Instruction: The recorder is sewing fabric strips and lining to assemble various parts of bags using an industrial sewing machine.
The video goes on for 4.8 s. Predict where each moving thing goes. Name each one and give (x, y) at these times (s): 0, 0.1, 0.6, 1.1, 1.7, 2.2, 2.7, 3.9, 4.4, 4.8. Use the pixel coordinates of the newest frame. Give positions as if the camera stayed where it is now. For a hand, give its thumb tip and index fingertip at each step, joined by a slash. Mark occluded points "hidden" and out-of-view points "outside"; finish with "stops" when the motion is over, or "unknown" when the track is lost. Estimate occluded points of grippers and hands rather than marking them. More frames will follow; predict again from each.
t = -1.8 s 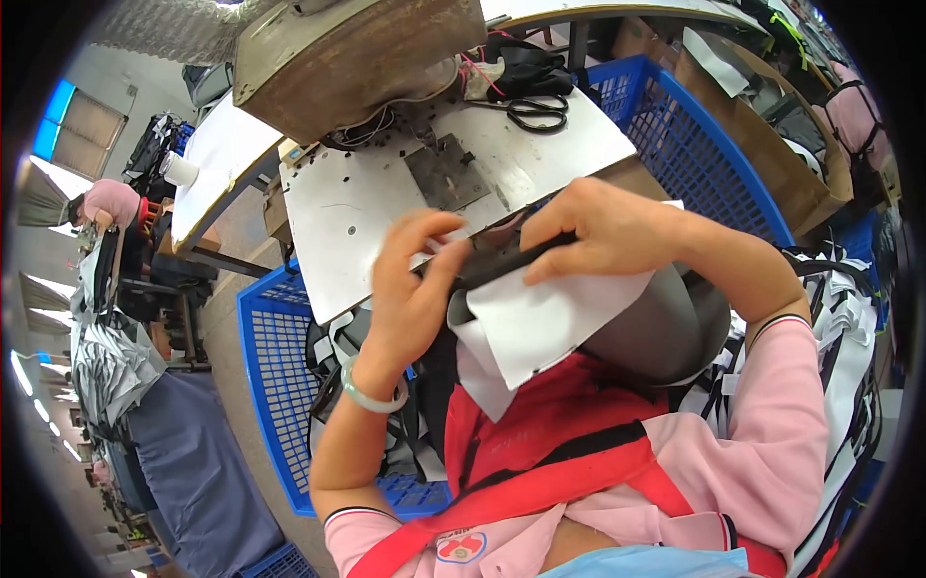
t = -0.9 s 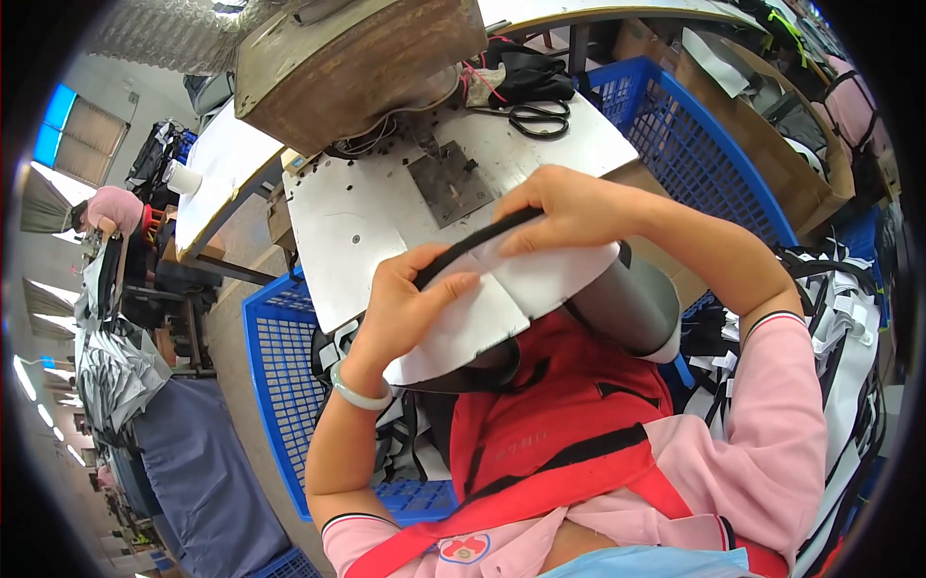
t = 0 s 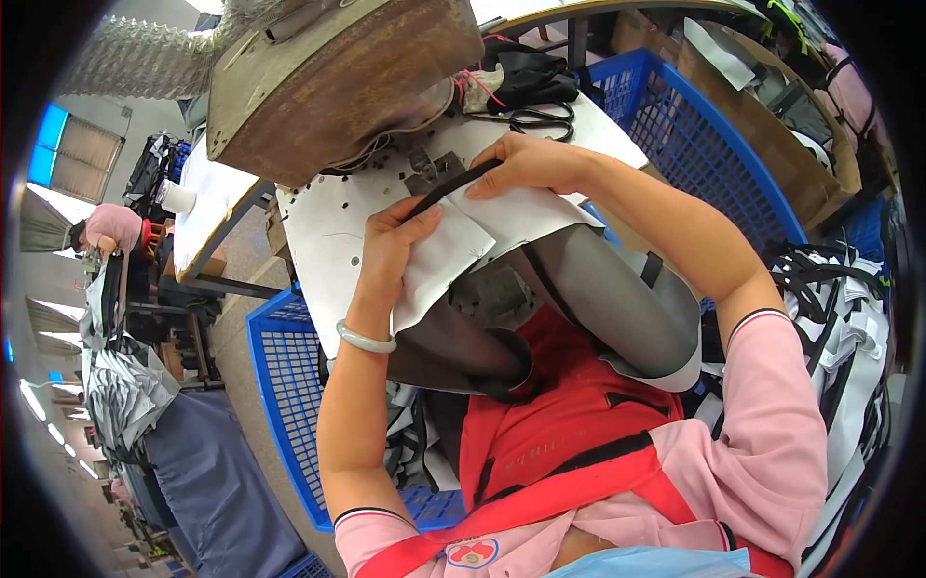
gray bag panel with white lining and black trim: (593, 275) (593, 275) (588, 268) (589, 342) (640, 279) (720, 329) (695, 324) (664, 303) (663, 373) (644, 295)
gray bag panel with white lining and black mesh: (441, 318) (442, 318) (447, 310) (469, 356) (513, 320) (552, 313) (545, 285) (515, 309) (576, 349) (519, 301)
gray bag panel with white lining and black trim: hidden hidden hidden hidden hidden (417, 466) (421, 452) (423, 449) (474, 453) (431, 371)
left hand: (437, 210)/(442, 204) (437, 207)/(440, 202) (430, 201)/(434, 194) (449, 235)/(454, 225) (487, 320)/(480, 286) (424, 406)/(425, 395) (464, 384)/(450, 387) (447, 391)/(436, 403) (537, 308)/(516, 354) (467, 261)/(467, 264)
right hand: (473, 196)/(471, 198) (471, 192)/(468, 195) (469, 182)/(463, 182) (528, 271)/(466, 246) (585, 327)/(574, 324) (691, 247)/(676, 230) (629, 239)/(625, 200) (585, 244)/(588, 229) (641, 345)/(627, 323) (538, 263)/(532, 249)

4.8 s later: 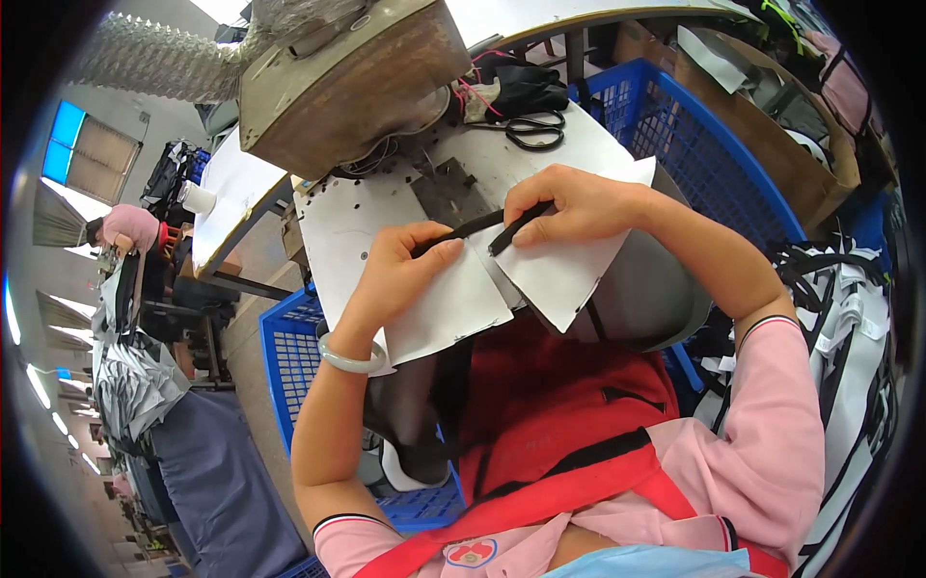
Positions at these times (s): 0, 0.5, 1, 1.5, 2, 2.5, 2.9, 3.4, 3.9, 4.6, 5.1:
gray bag panel with white lining and black trim: (622, 275) (589, 245) (584, 237) (587, 240) (717, 219) (777, 52) hidden hidden hidden hidden hidden
gray bag panel with white lining and black mesh: (506, 282) (512, 269) (512, 266) (512, 265) (621, 161) hidden hidden hidden hidden hidden hidden
gray bag panel with white lining and black trim: (427, 347) (421, 301) (422, 284) (418, 282) (457, 403) (473, 380) (458, 359) (463, 363) (481, 372) (533, 262) (607, 408)
gray bag panel with white lining and black trim: hidden hidden hidden hidden hidden hidden hidden hidden hidden (436, 356) (454, 328)
left hand: (460, 246)/(462, 251) (439, 205)/(443, 207) (431, 194)/(435, 194) (422, 194)/(427, 191) (475, 356)/(473, 351) (492, 340)/(488, 335) (456, 293)/(450, 289) (434, 328)/(441, 323) (428, 362)/(422, 339) (524, 386)/(528, 373) (515, 384)/(529, 356)
right hand: (521, 246)/(518, 236) (487, 205)/(493, 195) (476, 191)/(482, 183) (483, 183)/(486, 176) (700, 113)/(688, 91) unknown

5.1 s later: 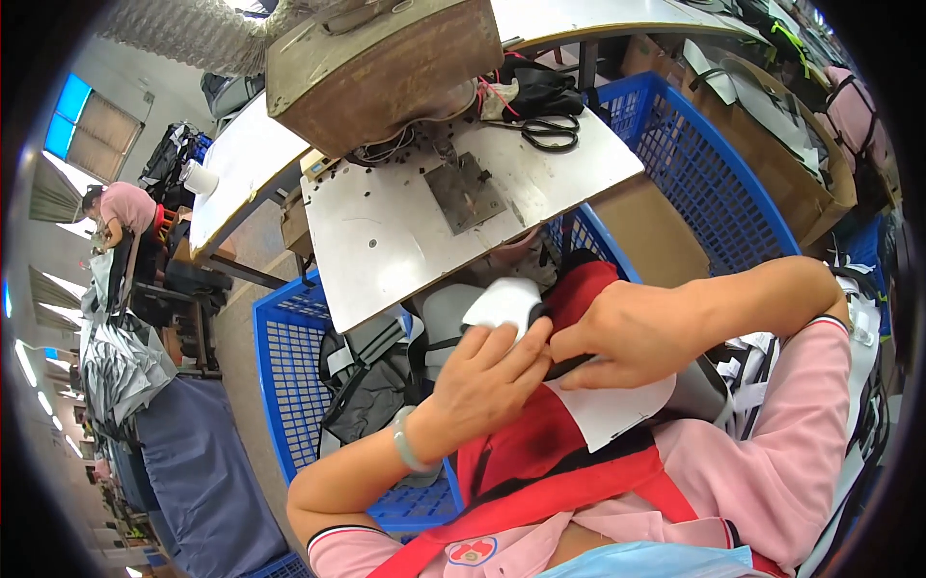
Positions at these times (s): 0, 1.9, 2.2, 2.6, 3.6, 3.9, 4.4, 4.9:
gray bag panel with white lining and black trim: (622, 397) (639, 326) (628, 312) (639, 298) (612, 287) (604, 253) (599, 232) (587, 218)
gray bag panel with white lining and black trim: (470, 315) (486, 333) (500, 338) (480, 326) (550, 305) (543, 277) (539, 267) (531, 260)
gray bag panel with white lining and black trim: hidden (356, 396) (354, 411) (394, 415) (445, 323) (438, 285) (437, 264) (431, 262)
left hand: (528, 374)/(545, 346) (595, 372)/(602, 361) (413, 383)/(404, 367) (385, 357)/(385, 351) (479, 260)/(484, 264) (465, 213)/(468, 214) (452, 191)/(455, 193) (446, 178)/(450, 176)
right hand: (583, 388)/(580, 367) (587, 298)/(550, 291) (604, 281)/(580, 280) (602, 286)/(604, 262) (555, 265)/(552, 250) (529, 215)/(524, 204) (509, 191)/(505, 182) (500, 172)/(497, 167)

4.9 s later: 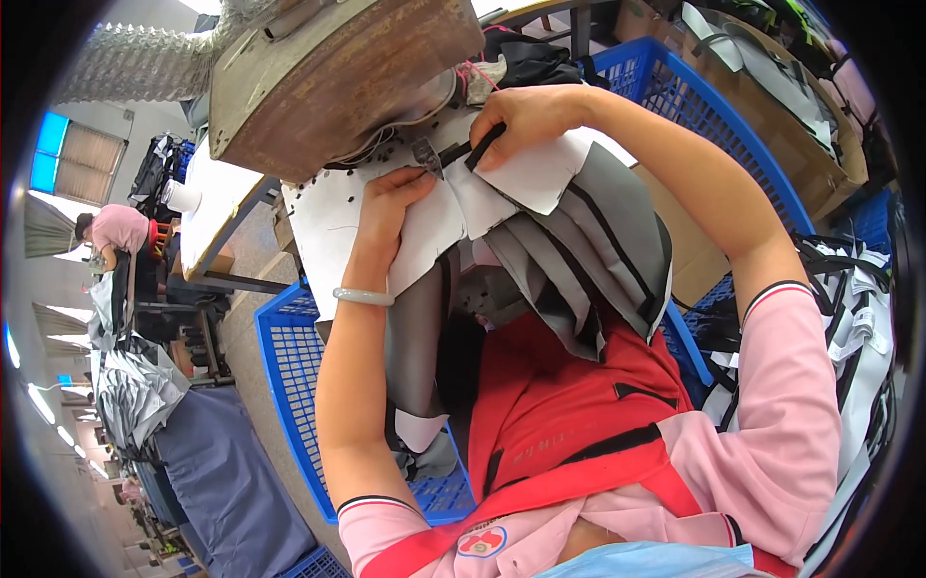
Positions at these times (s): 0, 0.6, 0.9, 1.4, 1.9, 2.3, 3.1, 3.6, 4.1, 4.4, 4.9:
gray bag panel with white lining and black trim: (593, 217) (730, 209) (801, 59) hidden hidden hidden hidden hidden hidden hidden hidden
gray bag panel with white lining and black trim: (532, 267) (658, 206) (759, 28) hidden hidden hidden hidden hidden hidden hidden hidden
gray bag panel with white lining and black trim: (420, 289) (489, 396) (510, 387) (541, 382) (457, 418) (449, 428) (440, 504) (639, 415) (611, 298) (601, 279) (596, 261)
gray bag panel with white lining and black mesh: hidden hidden hidden hidden hidden (360, 436) (469, 511) (528, 371) (474, 328) (472, 310) (472, 296)
left hand: (431, 180)/(436, 176) (488, 333)/(487, 326) (507, 332)/(505, 324) (535, 325)/(532, 315) (591, 348)/(593, 334) (412, 366)/(417, 354) (461, 459)/(454, 472) (491, 290)/(485, 263) (444, 214)/(449, 208) (439, 197)/(445, 195) (423, 183)/(429, 177)
right hand: (491, 171)/(488, 162) (737, 120)/(722, 99) unknown

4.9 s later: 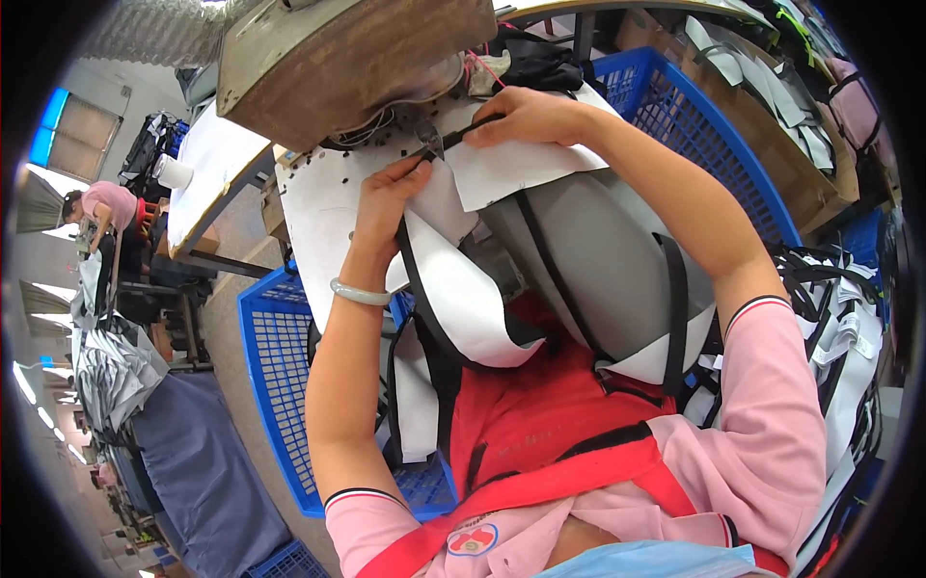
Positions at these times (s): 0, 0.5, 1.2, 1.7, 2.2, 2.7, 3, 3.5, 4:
gray bag panel with white lining and black trim: (593, 246) (608, 367) (717, 331) (703, 327) (635, 397) (639, 289) (613, 250) (606, 241) (600, 233)
gray bag panel with white lining and black mesh: (463, 282) (513, 348) (592, 304) (506, 313) (533, 394) (525, 276) (497, 250) (491, 240) (485, 230)
gray bag panel with white lining and black trim: (412, 393) (412, 393) (438, 451) (404, 414) (457, 489) (428, 363) (420, 332) (420, 317) (416, 308)
left hand: (422, 165)/(427, 161) (473, 229)/(482, 229) (461, 378)/(462, 369) (420, 314)/(422, 323) (502, 341)/(488, 363) (459, 221)/(465, 217) (436, 185)/(441, 181) (431, 178)/(438, 175) (427, 166)/(432, 161)
right hand: (473, 134)/(478, 135) (539, 298)/(491, 299) (681, 208)/(671, 194) (671, 217)/(667, 212) (575, 354)/(565, 327) (547, 213)/(543, 197) (514, 174)/(507, 163) (501, 163)/(499, 155) (493, 150)/(492, 148)

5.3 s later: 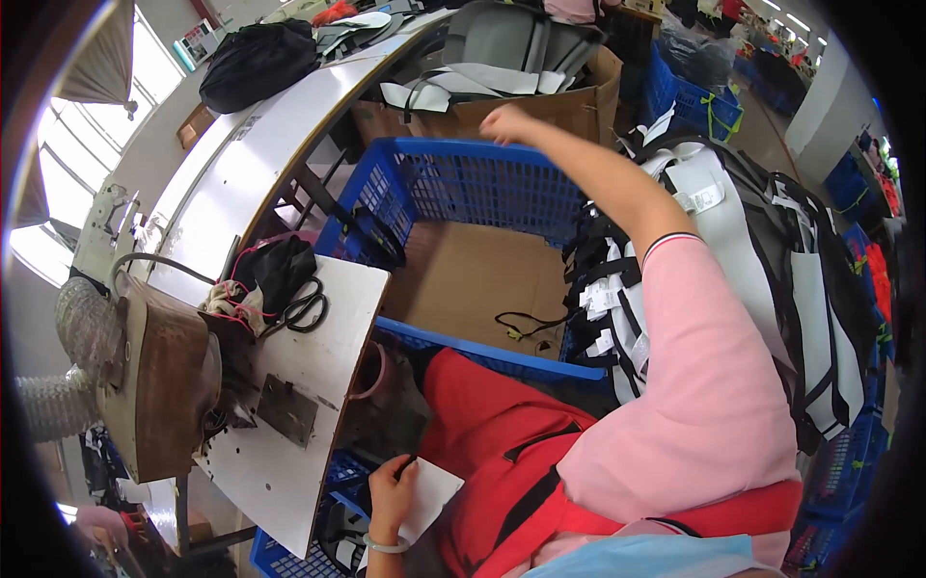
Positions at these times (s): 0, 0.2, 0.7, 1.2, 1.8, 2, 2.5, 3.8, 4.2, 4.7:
gray bag panel with white lining and black trim: (427, 506) (414, 512) (419, 501) (418, 507) (391, 454) (392, 478) (407, 439) (376, 403) (379, 395) (380, 387)
gray bag panel with white lining and black trim: hidden hidden hidden (450, 576) outside outside (360, 538) hidden (331, 503) (327, 510)
left hand: (414, 466)/(409, 459) (406, 459)/(403, 453) (393, 468)/(391, 454) (406, 545)/(400, 536) (362, 542)/(361, 535) (377, 523)/(370, 518) (310, 468)/(313, 456) unknown
right hand: (480, 136)/(480, 136) (418, 382)/(404, 380) (444, 548)/(441, 548) (434, 452)/(425, 444) (418, 388)/(396, 380) (394, 502)/(332, 480) (327, 454)/(324, 437) (279, 412)/(281, 400) (273, 408)/(277, 396) (273, 379)/(279, 364)

